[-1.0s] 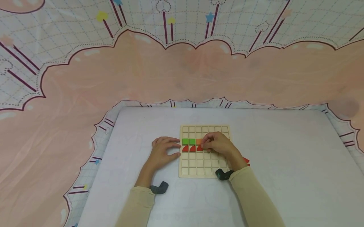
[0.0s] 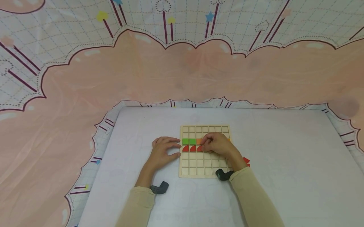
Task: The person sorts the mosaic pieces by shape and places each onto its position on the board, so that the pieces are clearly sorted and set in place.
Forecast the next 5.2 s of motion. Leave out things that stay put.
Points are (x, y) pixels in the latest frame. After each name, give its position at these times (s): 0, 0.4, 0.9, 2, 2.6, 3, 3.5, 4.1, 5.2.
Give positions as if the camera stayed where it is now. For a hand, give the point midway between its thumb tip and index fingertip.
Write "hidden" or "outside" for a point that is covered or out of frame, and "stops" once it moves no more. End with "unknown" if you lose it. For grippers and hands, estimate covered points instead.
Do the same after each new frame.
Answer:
red quarter-circle mosaic piece: hidden hidden hidden (240, 164) (240, 164) (240, 164) (238, 155) (239, 153) (232, 141)
red quarter-circle mosaic piece: (246, 160) (246, 160) (246, 160) (246, 160) (246, 160) (246, 160) (246, 155) (245, 150) (248, 156)
right hand: (198, 147) (198, 149) (198, 149) (220, 147) (235, 158) (236, 163) (234, 156) (234, 154) (227, 142)

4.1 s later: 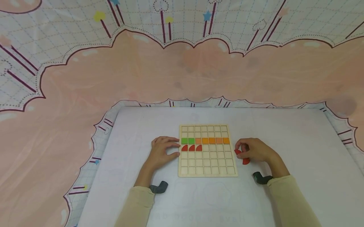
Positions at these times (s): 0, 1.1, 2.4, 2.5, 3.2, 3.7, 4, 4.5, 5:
red quarter-circle mosaic piece: (238, 152) (231, 140) (204, 143) (204, 144) (205, 147) stops
right hand: (233, 153) (226, 141) (202, 141) (201, 141) (203, 144) (203, 146) (202, 148) (203, 148) (207, 149)

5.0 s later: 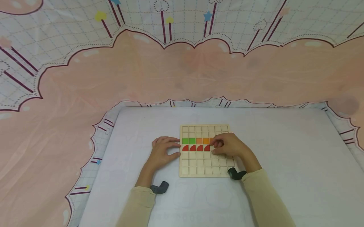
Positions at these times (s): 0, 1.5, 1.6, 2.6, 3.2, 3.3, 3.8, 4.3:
red quarter-circle mosaic piece: hidden (247, 155) (247, 155) (245, 153) (239, 147) (236, 145) (224, 142) (216, 146)
right hand: (208, 149) (243, 155) (242, 155) (243, 154) (237, 148) (234, 146) (220, 144) (213, 147)

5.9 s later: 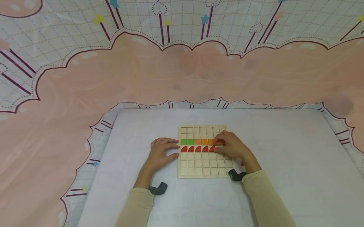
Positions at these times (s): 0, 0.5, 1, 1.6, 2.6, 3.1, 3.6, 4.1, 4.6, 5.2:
red quarter-circle mosaic piece: (244, 162) (244, 162) (244, 162) (244, 162) (240, 154) (241, 155) (240, 156) (239, 153) (228, 148) (219, 148)
right hand: (210, 148) (211, 147) (223, 146) (237, 160) (237, 155) (236, 154) (237, 156) (236, 154) (225, 150) (217, 149)

